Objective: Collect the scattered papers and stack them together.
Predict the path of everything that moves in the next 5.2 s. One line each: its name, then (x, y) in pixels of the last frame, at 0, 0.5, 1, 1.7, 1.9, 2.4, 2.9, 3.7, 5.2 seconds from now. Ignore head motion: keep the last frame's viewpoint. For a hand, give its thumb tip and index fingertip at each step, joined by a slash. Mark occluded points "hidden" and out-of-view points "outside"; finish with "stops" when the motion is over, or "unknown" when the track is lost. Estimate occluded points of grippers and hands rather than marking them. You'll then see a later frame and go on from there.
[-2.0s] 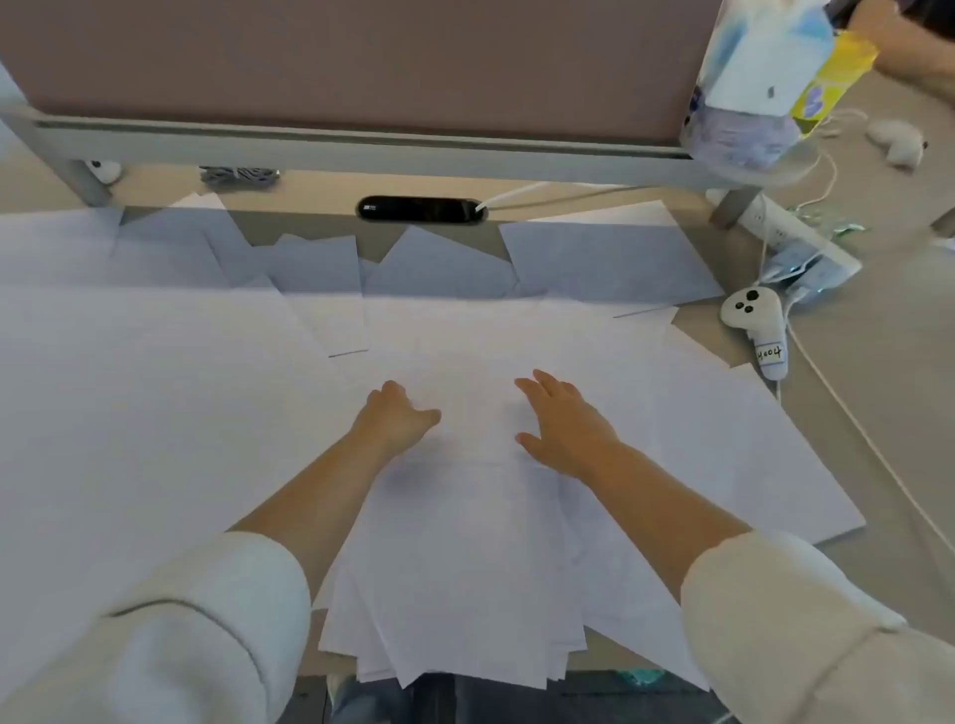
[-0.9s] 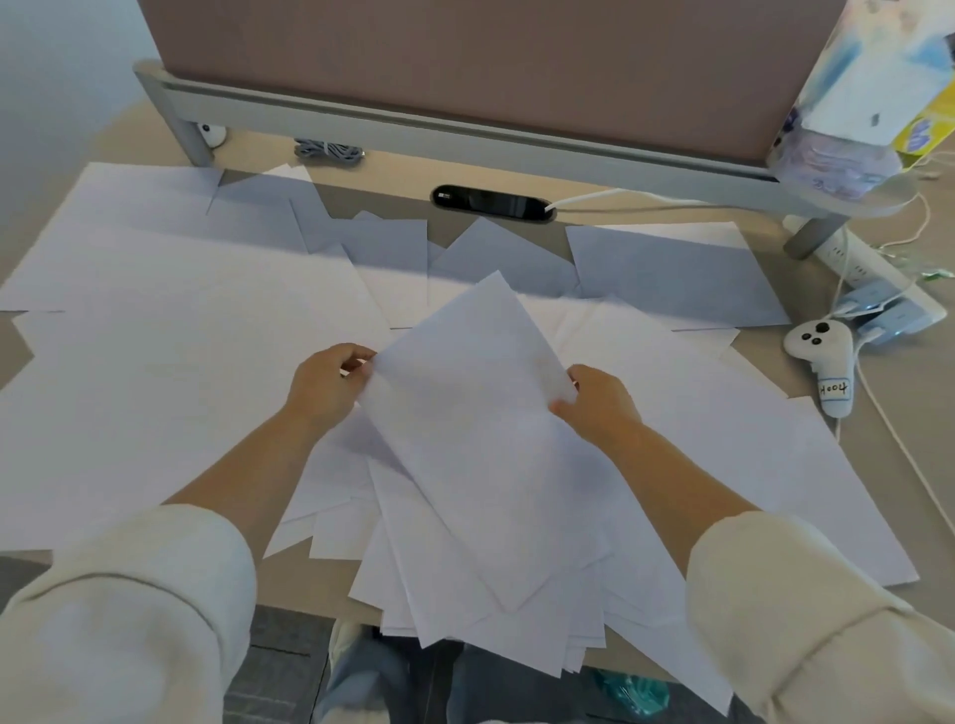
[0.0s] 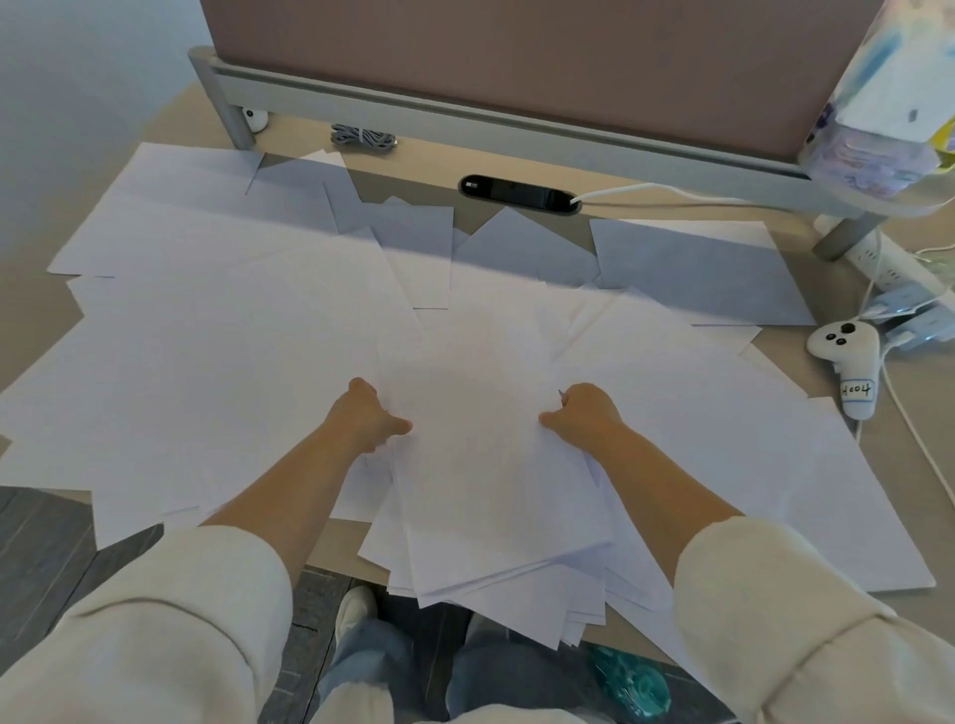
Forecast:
stack of white papers: (485, 455) (500, 460) (523, 485) (506, 484) (513, 479) (493, 383) (414, 398) (331, 341) (273, 354)
left hand: (411, 424)/(371, 398) (413, 424)/(384, 402) (418, 434)/(417, 443) (445, 434)/(444, 444) (470, 431)/(479, 430) (454, 358)/(468, 366) (338, 392)/(350, 393) (252, 364)/(230, 358) (153, 383)/(141, 378)
right hand: (552, 417)/(571, 416) (585, 422)/(585, 415) (621, 487)/(612, 472) (588, 489)/(590, 503) (589, 488)/(592, 504) (574, 401)/(542, 403) (498, 391)/(484, 385) (418, 318)/(419, 308) (341, 307)/(340, 291)

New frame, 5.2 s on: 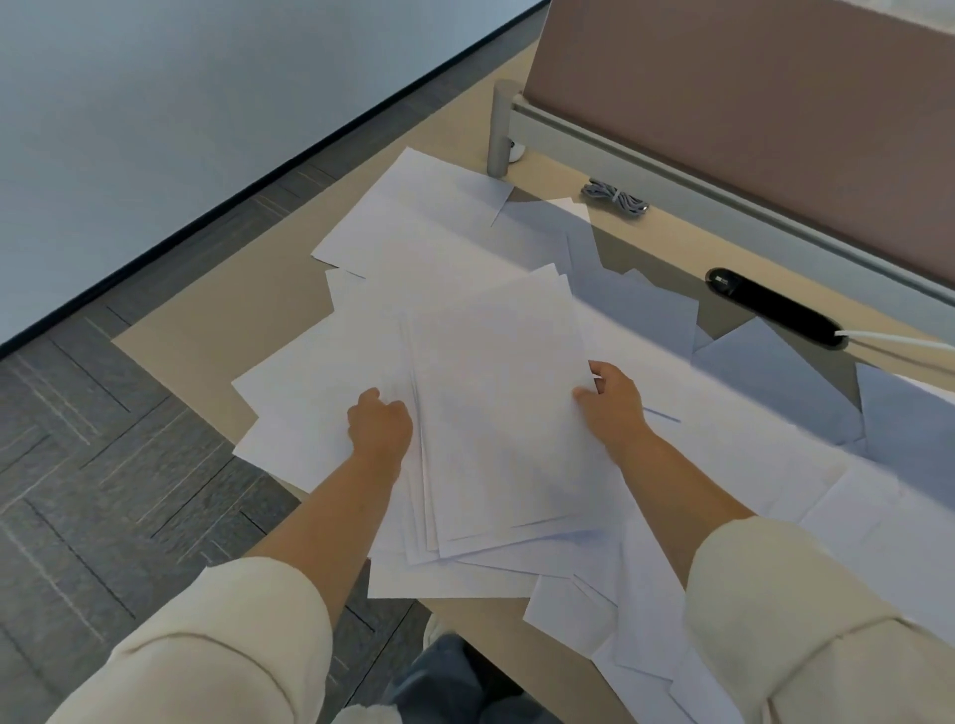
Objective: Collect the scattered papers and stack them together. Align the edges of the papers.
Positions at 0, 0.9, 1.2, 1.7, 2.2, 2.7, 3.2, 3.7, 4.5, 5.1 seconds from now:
stack of white papers: (503, 415) (486, 420) (485, 425) (483, 446) (486, 452) (512, 469) (625, 497) (866, 601) outside outside
left hand: (388, 406)/(371, 391) (423, 400)/(414, 366) (424, 396)/(427, 375) (411, 400)/(405, 389) (415, 410)/(402, 392) (440, 413)/(419, 396) (565, 445)/(562, 444) (829, 525)/(827, 513) (900, 586)/(830, 547) (888, 607)/(889, 615)
right hand: (582, 389)/(579, 368) (546, 375)/(562, 367) (548, 399)/(563, 403) (564, 438)/(565, 435) (561, 436)/(558, 431) (587, 445)/(591, 435) (710, 456)/(699, 449) (939, 638)/(915, 615) outside outside

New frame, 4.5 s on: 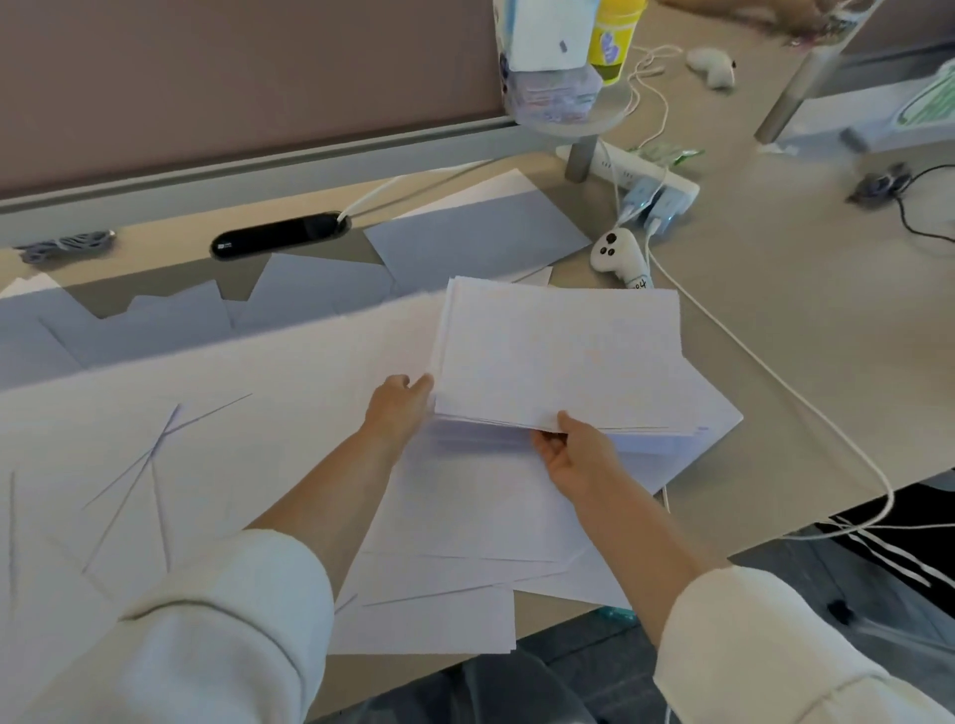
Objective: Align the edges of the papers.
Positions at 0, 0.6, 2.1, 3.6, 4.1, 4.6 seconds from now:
stack of white papers: (561, 358) (552, 373) (467, 433) (461, 455) (426, 434) (311, 491)
left hand: (433, 375)/(411, 381) (450, 391)/(450, 396) (392, 428)/(381, 429) (380, 431)/(370, 433) (355, 431)/(352, 413) (144, 523)/(127, 508)
right hand: (550, 418)/(548, 414) (539, 443)/(517, 459) (542, 423)/(559, 430) (538, 419)/(541, 422) (484, 378)/(497, 383) (366, 454)/(365, 439)

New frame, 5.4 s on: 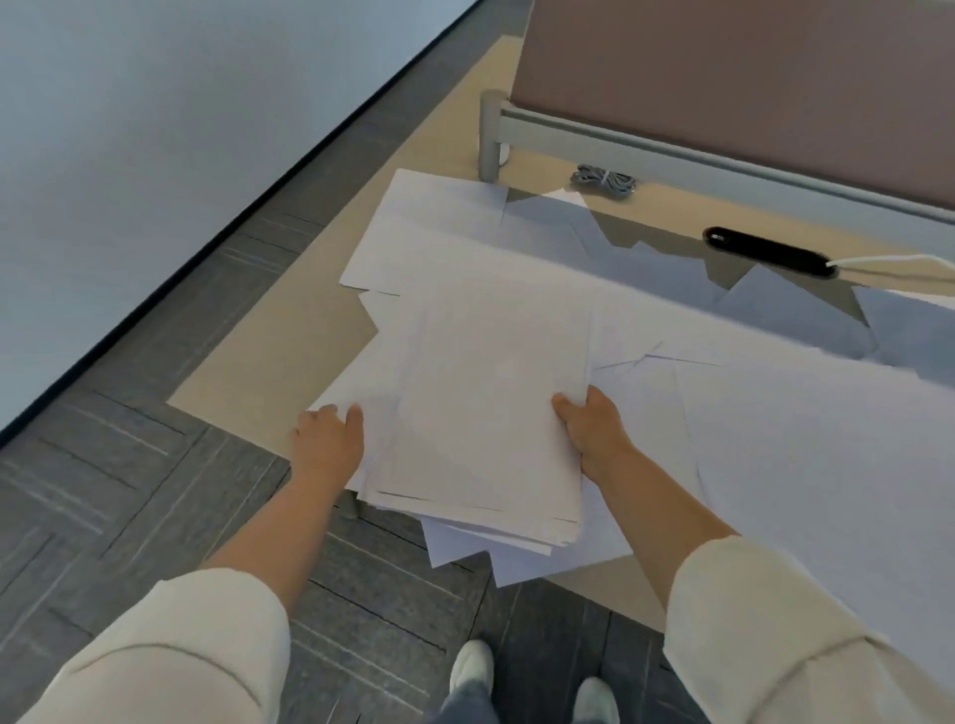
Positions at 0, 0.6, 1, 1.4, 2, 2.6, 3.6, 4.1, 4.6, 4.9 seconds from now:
stack of white papers: (485, 411) (446, 392) (447, 395) (451, 398) (704, 434) (800, 466) (856, 476) (868, 516) (848, 501) (844, 500)
left hand: (339, 407)/(322, 406) (372, 443)/(354, 435) (372, 447)/(348, 427) (384, 438)/(342, 413) (636, 426)/(613, 409) (735, 453)/(688, 432) (812, 453)/(755, 421) (812, 472)/(784, 480) (803, 452)/(772, 449) (821, 460)/(768, 436)
right hand: (555, 394)/(555, 386) (513, 371)/(513, 378) (512, 373)/(511, 372) (514, 405)/(508, 386) (779, 454)/(770, 444) (894, 466)/(878, 467) (953, 471)/(951, 465) outside (940, 484)/(945, 488) (918, 497)/(925, 482)

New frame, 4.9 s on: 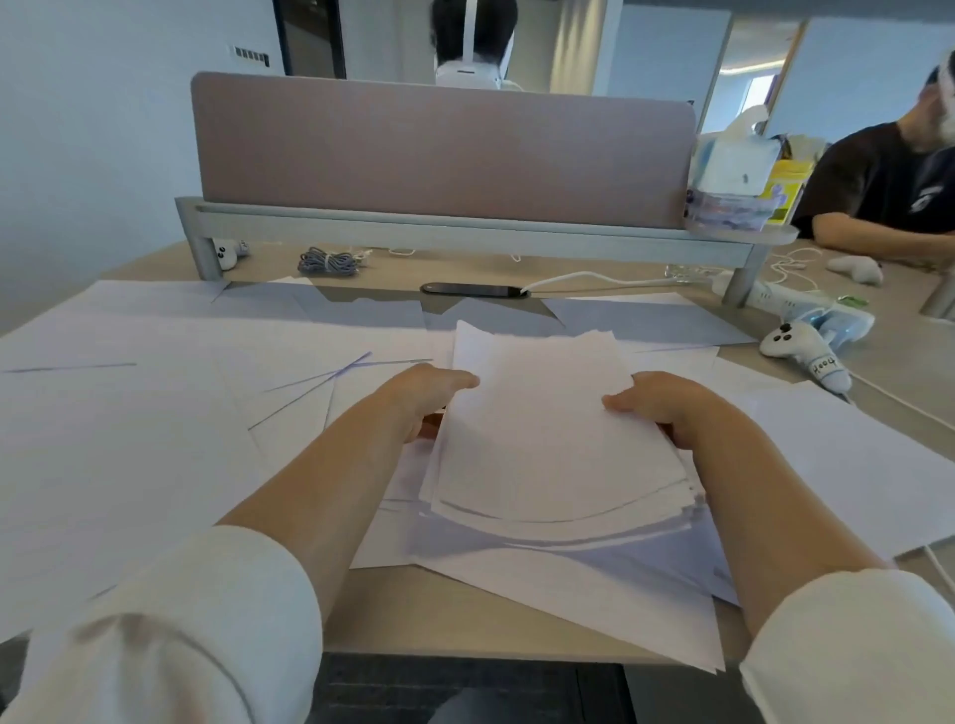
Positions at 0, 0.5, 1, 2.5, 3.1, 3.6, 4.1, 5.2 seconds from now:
stack of white papers: (549, 430) (554, 420) (593, 438) (632, 408) (642, 412) (629, 404) (647, 401) (560, 414)
single white paper sheet: (646, 319) (646, 319) (646, 319) (646, 318) (677, 316) (732, 282) (644, 392) hidden
left hand: (488, 378)/(461, 390) (495, 378)/(480, 374) (521, 356)/(513, 370) (583, 307)/(586, 304) (607, 327)/(608, 336) (655, 277)/(654, 281) (585, 402)/(590, 411) (498, 365)/(493, 353)
right hand: (599, 401)/(612, 398) (618, 390)/(612, 393) (659, 417)/(651, 408) (721, 398)/(752, 377) (724, 404)/(744, 363) (726, 373)/(711, 392) (720, 371)/(734, 369) (654, 391)/(659, 396)

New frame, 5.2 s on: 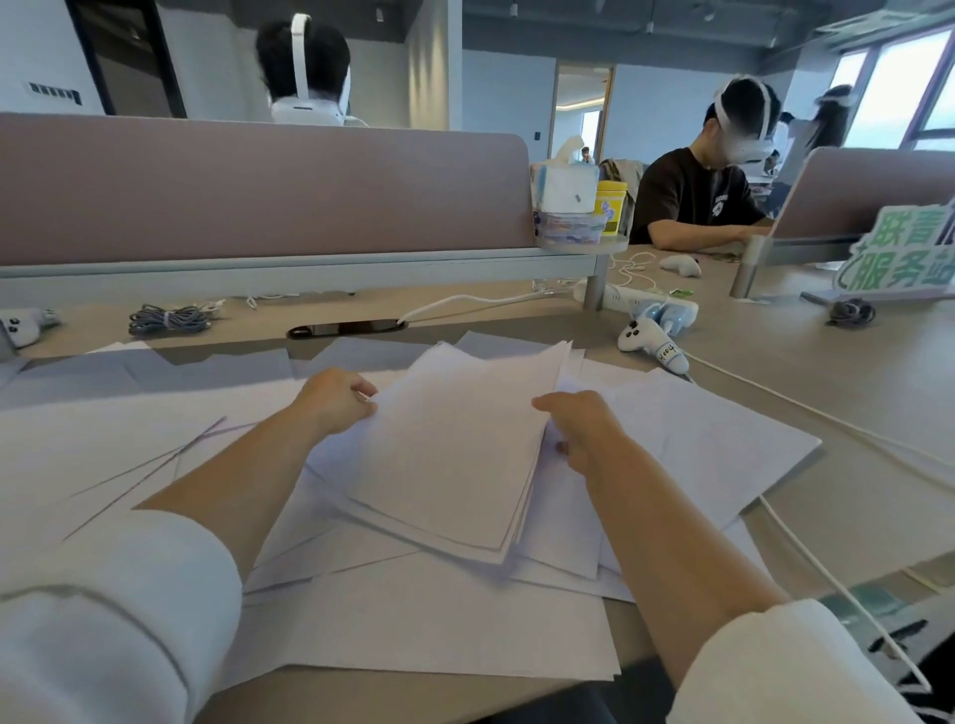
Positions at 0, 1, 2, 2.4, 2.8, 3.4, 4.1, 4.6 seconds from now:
stack of white papers: (445, 445) (455, 443) (518, 445) (544, 433) (546, 449) (565, 449) (564, 442) (561, 414)
left hand: (373, 406)/(368, 394) (407, 412)/(368, 404) (455, 407)/(427, 393) (461, 410)/(438, 396) (480, 419)/(458, 398) (487, 535)/(513, 417) (485, 522)/(511, 439) (500, 423)/(469, 387)
right hand: (527, 405)/(533, 408) (538, 391)/(552, 393) (604, 417)/(599, 430) (608, 421)/(604, 415) (619, 433)/(615, 432) (641, 424)/(657, 404) (645, 407)/(663, 416) (632, 430)/(631, 418)

